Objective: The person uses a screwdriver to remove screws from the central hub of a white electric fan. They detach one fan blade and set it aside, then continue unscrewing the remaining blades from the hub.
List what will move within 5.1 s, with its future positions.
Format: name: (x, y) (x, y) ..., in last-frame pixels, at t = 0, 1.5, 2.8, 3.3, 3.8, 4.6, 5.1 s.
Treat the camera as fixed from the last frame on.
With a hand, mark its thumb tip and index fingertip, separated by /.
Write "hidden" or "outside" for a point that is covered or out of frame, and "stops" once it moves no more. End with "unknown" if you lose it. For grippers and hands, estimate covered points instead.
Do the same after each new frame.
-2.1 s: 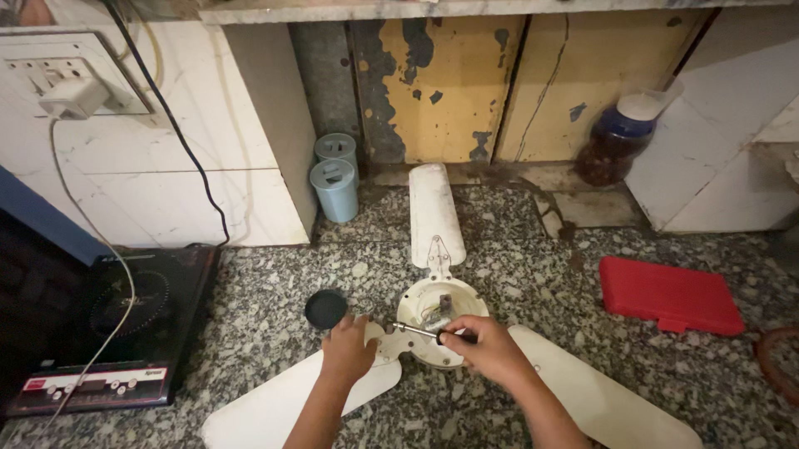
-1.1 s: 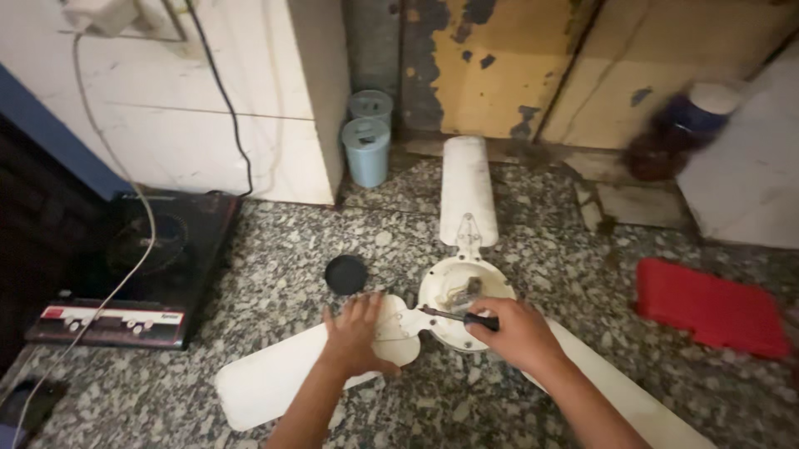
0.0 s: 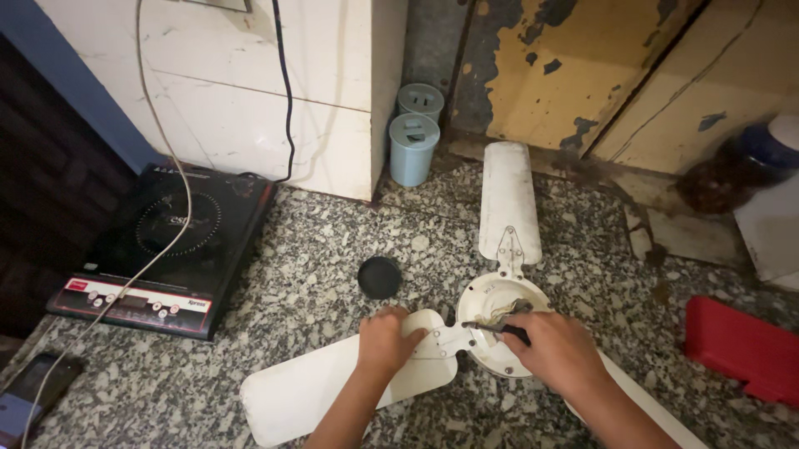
black-handled screwdriver: (502, 328) (482, 319) (484, 318) (477, 317) (478, 316) (470, 302) (471, 301)
left hand: (424, 334)/(408, 319) (420, 325)/(412, 311) (420, 310)/(411, 312) (420, 309)/(412, 313) (420, 309)/(410, 313) (472, 319)/(473, 311) (472, 313)/(470, 303)
right hand: (507, 339)/(512, 330) (484, 322)/(507, 320) (489, 306)/(505, 311) (471, 307)/(495, 306) (482, 311)/(498, 309) (466, 291)/(489, 297) (486, 309)/(483, 307)

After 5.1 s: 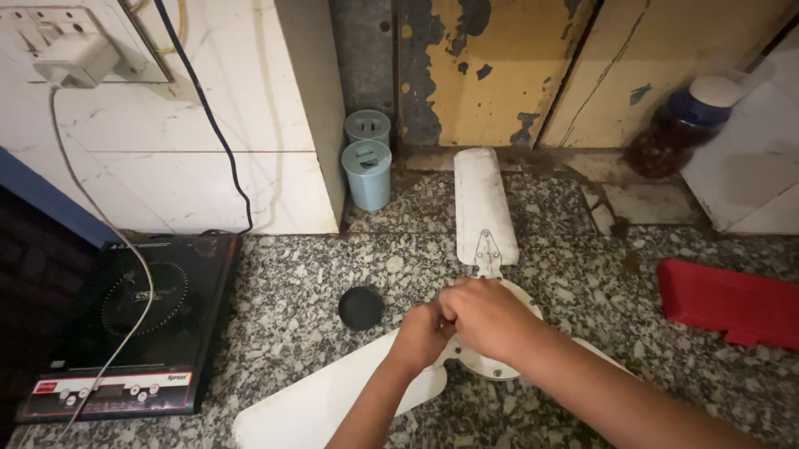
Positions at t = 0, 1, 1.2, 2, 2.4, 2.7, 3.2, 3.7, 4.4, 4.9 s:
right hand: (462, 322)/(459, 321) (448, 328)/(462, 309) (455, 320)/(447, 304) (451, 307)/(468, 304) (453, 312)/(467, 303) (457, 313)/(459, 292) (449, 314)/(452, 289) (464, 313)/(465, 297) (457, 321)/(446, 285) (453, 306)/(464, 274)

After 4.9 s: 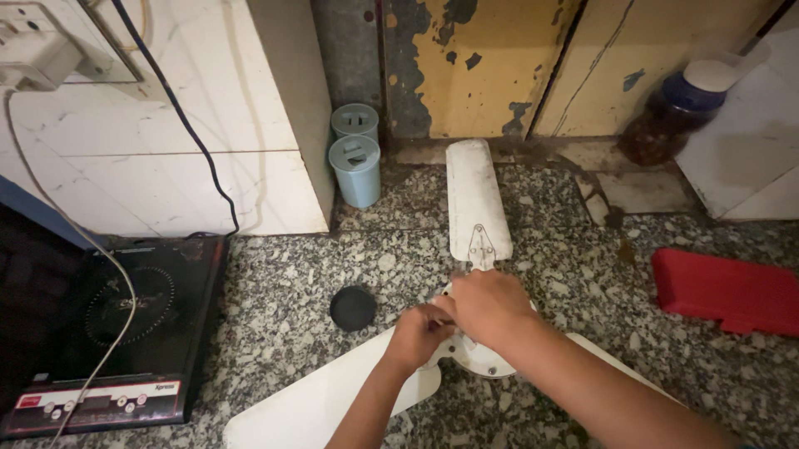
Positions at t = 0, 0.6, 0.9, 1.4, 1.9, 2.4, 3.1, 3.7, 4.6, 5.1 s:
black-handled screwdriver: hidden (450, 313) (450, 310) (473, 307) (491, 301) (501, 322) (488, 351) (485, 354) (485, 353) (479, 351)
left hand: (452, 332)/(455, 322) (447, 330)/(449, 317) (443, 334)/(445, 322) (442, 336)/(446, 331) (383, 303)/(384, 301) (391, 304)/(385, 295) (450, 362)/(442, 333) stops
right hand: (447, 305)/(458, 272) (447, 305)/(446, 288) (466, 310)/(450, 301) (487, 312)/(479, 304) (523, 303)/(524, 298) (510, 334)/(502, 321) (491, 362)/(485, 351) (490, 364)/(485, 353) (489, 362)/(486, 351) (487, 357)/(486, 354)

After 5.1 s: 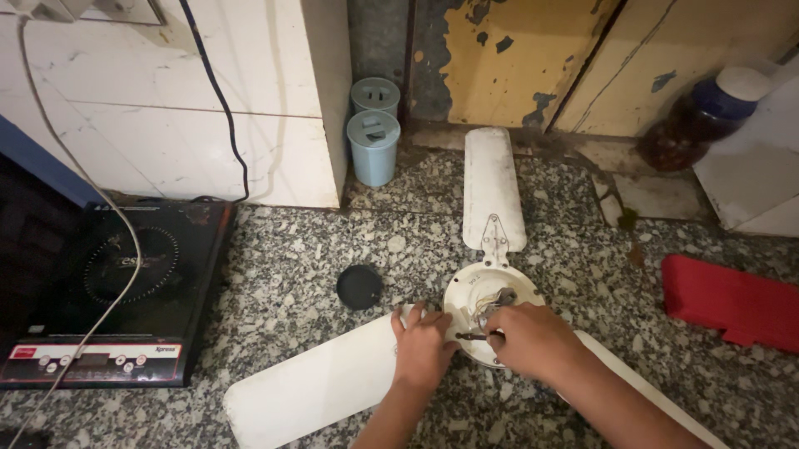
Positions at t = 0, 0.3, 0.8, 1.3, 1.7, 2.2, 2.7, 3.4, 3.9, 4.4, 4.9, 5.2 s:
black-handled screwdriver: (487, 337) (486, 336) (476, 335) (485, 334) (492, 331) (488, 325) (470, 320) (474, 316) (473, 319) (472, 319) stops
white fan blade: (332, 375) (332, 375) (332, 375) (342, 382) (358, 384) (344, 373) (339, 361) stops
left hand: (454, 348)/(449, 319) (455, 347)/(450, 319) (455, 348)/(450, 319) (459, 348)/(456, 319) (474, 379)/(438, 306) (425, 387)/(406, 304) (421, 385)/(406, 299) (418, 383)/(407, 298) (412, 382)/(407, 297) stops
right hand: (495, 343)/(493, 340) (494, 341)/(490, 339) (485, 335)/(491, 332) (493, 346)/(501, 336) (495, 342)/(510, 332) (490, 336)/(507, 327) (497, 320)/(497, 320) (470, 306)/(491, 301) (471, 308)/(499, 310) (468, 303)/(489, 293) (461, 312)/(474, 295) (493, 317)/(482, 321)

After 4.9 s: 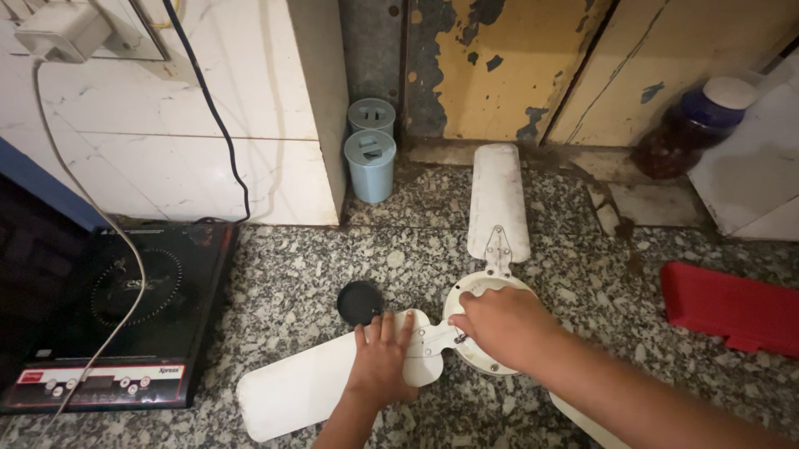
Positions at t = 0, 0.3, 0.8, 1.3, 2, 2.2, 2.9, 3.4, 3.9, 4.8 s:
left hand: (411, 396)/(406, 312) (411, 396)/(406, 312) (463, 357)/(449, 304) (474, 343)/(467, 328) (464, 337)/(464, 322) (468, 336)/(466, 324) (466, 336)/(461, 328) (466, 339)/(462, 331) (456, 348)/(458, 332) (453, 347)/(454, 338)
right hand: (459, 324)/(472, 308) (491, 329)/(480, 333) (478, 336)/(461, 331) (469, 325)/(463, 322) (470, 334)/(465, 318) (483, 326)/(473, 326) (477, 333)/(469, 330) (472, 316)/(473, 313) (484, 329)/(460, 311) (471, 317)/(483, 307)

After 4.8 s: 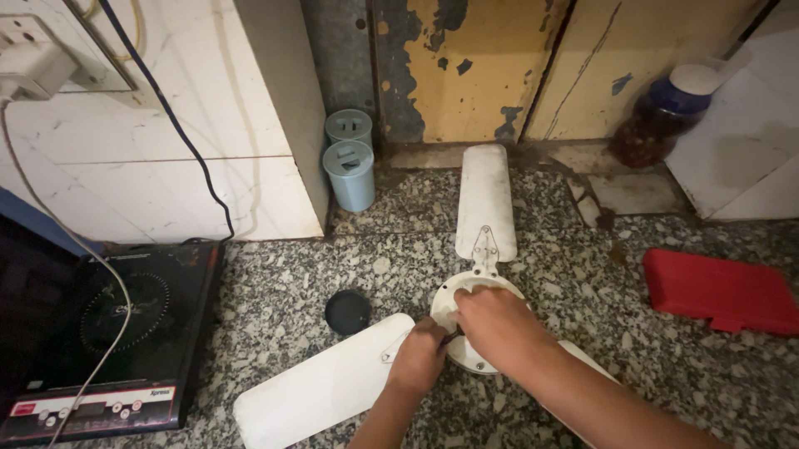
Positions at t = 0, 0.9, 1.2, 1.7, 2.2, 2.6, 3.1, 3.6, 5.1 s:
black-handled screwdriver: (456, 332) (489, 306) (495, 316) (498, 321) (496, 320) (475, 331) (474, 340) (516, 343) (495, 365)
white fan blade: (331, 385) (331, 385) (331, 385) (331, 385) (330, 391) (289, 397) (284, 387) (287, 376) (287, 376)
small metal screw: (441, 344) (433, 324) hidden hidden hidden hidden hidden hidden hidden
left hand: (445, 349)/(445, 340) (438, 331)/(433, 326) (373, 307)/(370, 309) (406, 338)/(382, 309) (409, 392)/(390, 318) (335, 359)/(274, 335) (332, 346)/(271, 325) (408, 348)/(373, 309) (372, 325)/(374, 322)
right hand: (454, 319)/(465, 308) (509, 302)/(516, 295) (538, 310)/(529, 311) (542, 314)/(532, 320) (536, 322)/(519, 327) (502, 337)/(487, 331) (504, 344)/(489, 340) (551, 332)/(527, 347) (506, 369)/(501, 358)

